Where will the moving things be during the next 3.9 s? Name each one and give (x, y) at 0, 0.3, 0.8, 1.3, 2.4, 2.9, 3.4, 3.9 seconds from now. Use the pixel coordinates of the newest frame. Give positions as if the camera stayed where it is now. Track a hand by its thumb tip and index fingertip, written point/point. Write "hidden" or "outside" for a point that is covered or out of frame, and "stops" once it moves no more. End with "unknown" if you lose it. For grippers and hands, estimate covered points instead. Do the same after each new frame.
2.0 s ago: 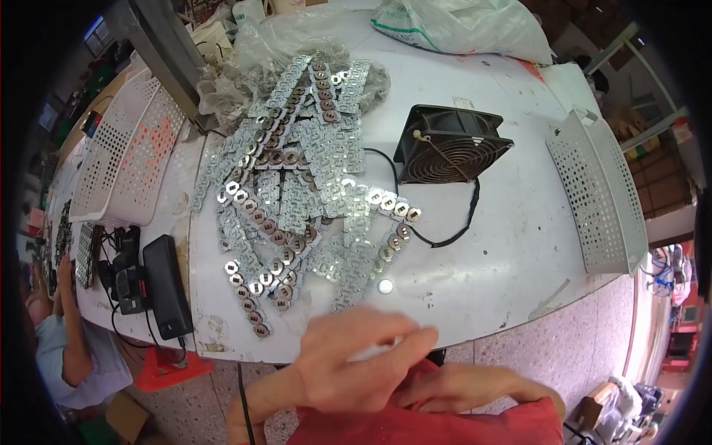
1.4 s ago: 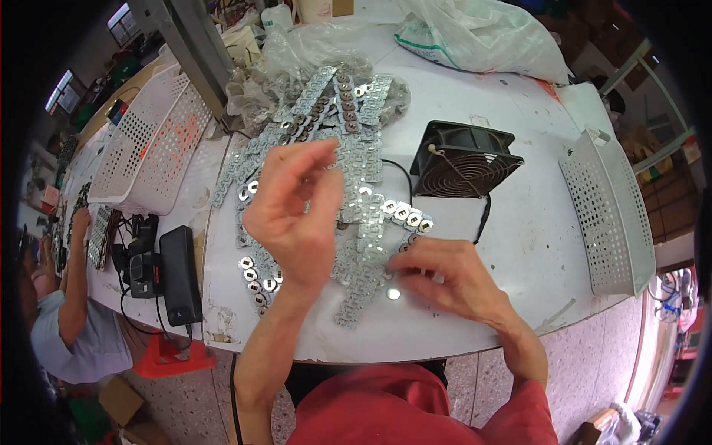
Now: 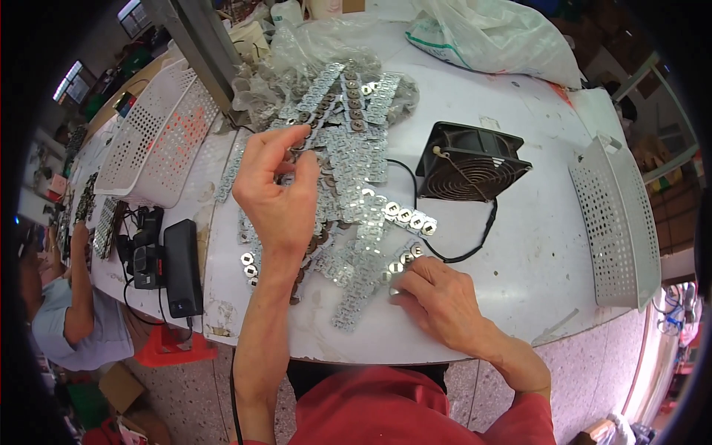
strip of linked metal plates with round snaps: hidden hidden (297, 150) (337, 200) (413, 270) (400, 279) (437, 180) (425, 193)
small round silver disc: (394, 291) (407, 279) (430, 256) (454, 231) hidden hidden (454, 235) (439, 253)
left hand: (305, 155)/(305, 130) (302, 142)/(282, 113) (285, 159)/(281, 144) (335, 226)/(341, 204) (398, 261)/(450, 255) (408, 266)/(437, 261) (427, 238)/(426, 221) (423, 232)/(400, 232)
right hand: (402, 302)/(405, 287) (399, 307)/(407, 294) (441, 257)/(443, 247) (453, 238)/(453, 224) (456, 260)/(449, 249) (457, 259)/(445, 249) (456, 239)/(447, 223) (439, 262)/(443, 241)

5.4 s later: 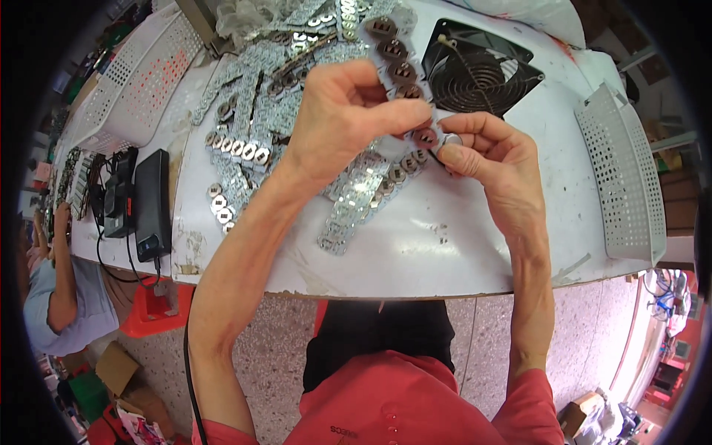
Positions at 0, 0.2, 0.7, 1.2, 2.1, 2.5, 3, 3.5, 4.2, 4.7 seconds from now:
strip of linked metal plates with round snaps: (403, 80) (407, 93) (416, 114) (377, 79) (347, 81) (375, 90) (379, 93) (431, 122) (414, 122) (446, 180)
small round silver disc: (452, 141) (464, 132) (438, 140) (410, 99) (395, 127) (418, 132) (431, 118) (474, 156) (470, 169) (508, 143)
left hand: (420, 115)/(422, 97) (420, 129)/(426, 110) (438, 149)/(437, 134) (377, 88)/(383, 73) (379, 121)/(381, 111) (409, 116)/(405, 100) (418, 117)/(412, 100) (456, 139)/(453, 133) (432, 132)/(434, 130) (450, 199)/(448, 195)
right hand: (446, 152)/(443, 127) (460, 146)/(459, 116) (443, 167)/(444, 138) (401, 323)/(399, 316) (418, 306)/(410, 303) (529, 289)/(531, 268) (470, 152)/(479, 84) (482, 163)/(476, 157) (476, 170)/(469, 169) (510, 144)/(505, 138)

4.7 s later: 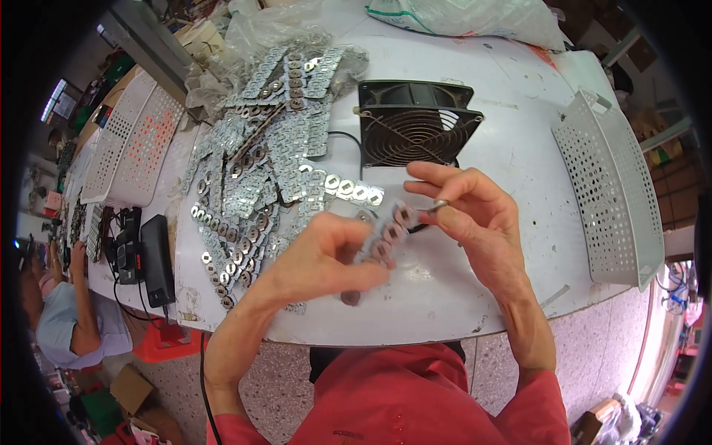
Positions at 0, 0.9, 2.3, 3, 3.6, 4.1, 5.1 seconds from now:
strip of linked metal plates with round snaps: (382, 247) (352, 244) (346, 217) (347, 222) (350, 212) (365, 211) (352, 223)
small round silver disc: (438, 206) (415, 220) hidden hidden hidden hidden hidden
left hand: (383, 266)/(385, 260) (383, 246)/(387, 230) (374, 225)/(374, 210) (365, 223)/(371, 208) (373, 216)/(374, 201) (389, 229)/(383, 215) (385, 238)/(391, 222)
right hand: (438, 208)/(437, 200) (420, 221)/(414, 220) (405, 242)/(400, 229) (403, 235)/(397, 227) (410, 228)/(399, 216) (427, 222)/(420, 219) (415, 231)/(405, 231)

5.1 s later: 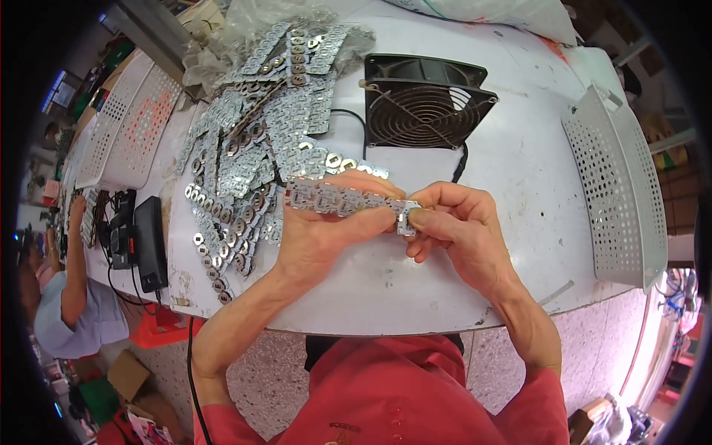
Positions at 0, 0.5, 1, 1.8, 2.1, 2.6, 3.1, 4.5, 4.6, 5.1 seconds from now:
strip of linked metal plates with round snaps: (350, 204) (346, 212) (347, 204) (335, 206) (374, 210) (435, 252) (214, 374) (297, 329) (299, 329) (338, 289)
small round silver disc: hidden hidden hidden hidden hidden (456, 207) (456, 202) (310, 360) (305, 353) (353, 286)
small single metal plate: hidden (402, 221) (398, 214) (412, 219) (420, 230) (430, 240) (438, 249) hidden hidden hidden
left hand: (386, 219)/(392, 203) (386, 226)/(391, 207) (382, 213)/(386, 198) (389, 225)/(387, 219) (415, 233)/(405, 236) (419, 278)/(408, 266) (229, 343)/(222, 338) (316, 338)/(259, 240) (318, 340)/(251, 240) (161, 242)/(115, 226)
right hand: (418, 214)/(407, 213) (413, 215)/(403, 217) (408, 213)/(399, 214) (422, 218)/(419, 218) (431, 228)/(435, 229) (456, 202)/(462, 209) (455, 198)/(462, 204) (314, 366)/(305, 343) (311, 367)/(307, 346) (354, 303)/(361, 282)

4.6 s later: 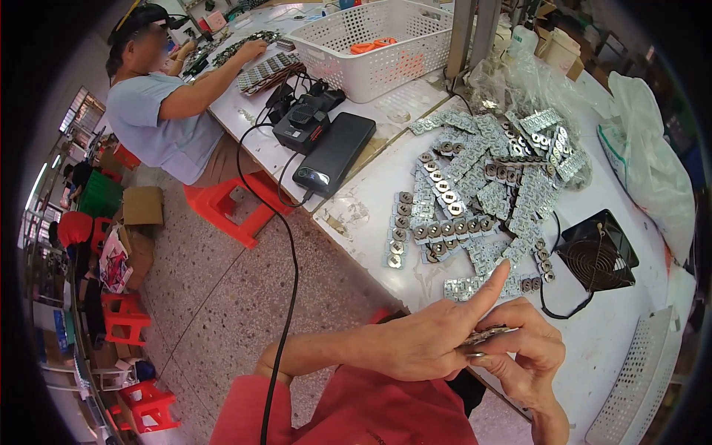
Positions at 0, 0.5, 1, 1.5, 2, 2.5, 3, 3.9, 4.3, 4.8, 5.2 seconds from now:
strip of linked metal plates with round snaps: (485, 336) (504, 327) (502, 330) (498, 337) (498, 339) (497, 341) (500, 332) (494, 335) (494, 335) (510, 332) (537, 312)
small round silver disc: (475, 355) (515, 332) (511, 336) (508, 342) (507, 343) (508, 344) (510, 335) (503, 338) (503, 337) (522, 333) (548, 307)
black power bank: (335, 154) (335, 154) (335, 154) (339, 148) (369, 173) (372, 188) stops
black camera device with strap and cables: (305, 117) (305, 117) (305, 117) (305, 117) (305, 117) (305, 117) (305, 117) (325, 137) (336, 147) stops
left hand: (480, 351)/(503, 256) (367, 163)/(341, 106) (355, 168)/(320, 125) (346, 165)/(314, 127) (367, 200)/(337, 155) (343, 312)/(344, 290) (256, 110)/(241, 99) (323, 109)/(321, 107) (333, 117)/(335, 113) (219, 182)/(213, 173) (410, 367)/(417, 369)
right hand: (471, 367)/(480, 351) (509, 342)/(521, 332) (507, 343)/(515, 334) (503, 349)/(512, 339) (501, 351)/(510, 342) (503, 352)/(511, 344) (507, 343)/(513, 336) (500, 347)/(506, 338) (498, 346)/(506, 336) (520, 341)/(525, 335) (546, 320)/(550, 316)

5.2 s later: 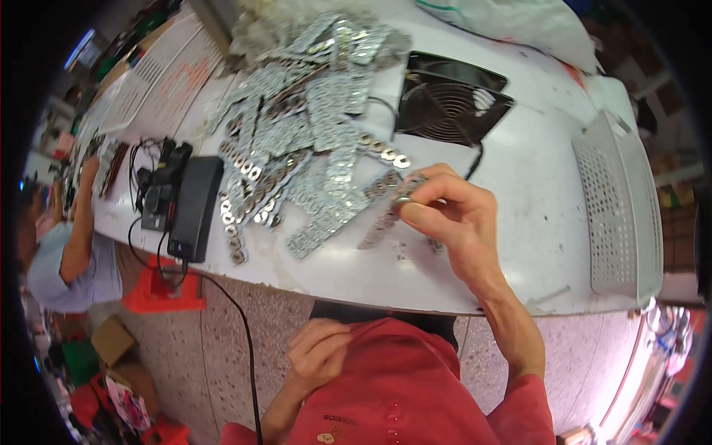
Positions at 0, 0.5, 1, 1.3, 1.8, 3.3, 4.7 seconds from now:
strip of linked metal plates with round snaps: (392, 214) (460, 191) (438, 188) (435, 174) (420, 159) (417, 180) (415, 180)
small round silver disc: (403, 200) (433, 196) (460, 193) (475, 191) (456, 189) hidden hidden
left hand: (336, 334)/(339, 333) (454, 220)/(469, 162) (427, 207)/(455, 167) (440, 186)/(449, 161) (424, 159)/(419, 148) (433, 180)/(435, 171) (436, 182)/(438, 172)
right hand: (410, 216)/(413, 208) (463, 210)/(463, 211) (469, 207)/(466, 205) (479, 194)/(474, 192) (460, 195)/(457, 196) (461, 203)/(458, 202) (461, 185)/(452, 185)

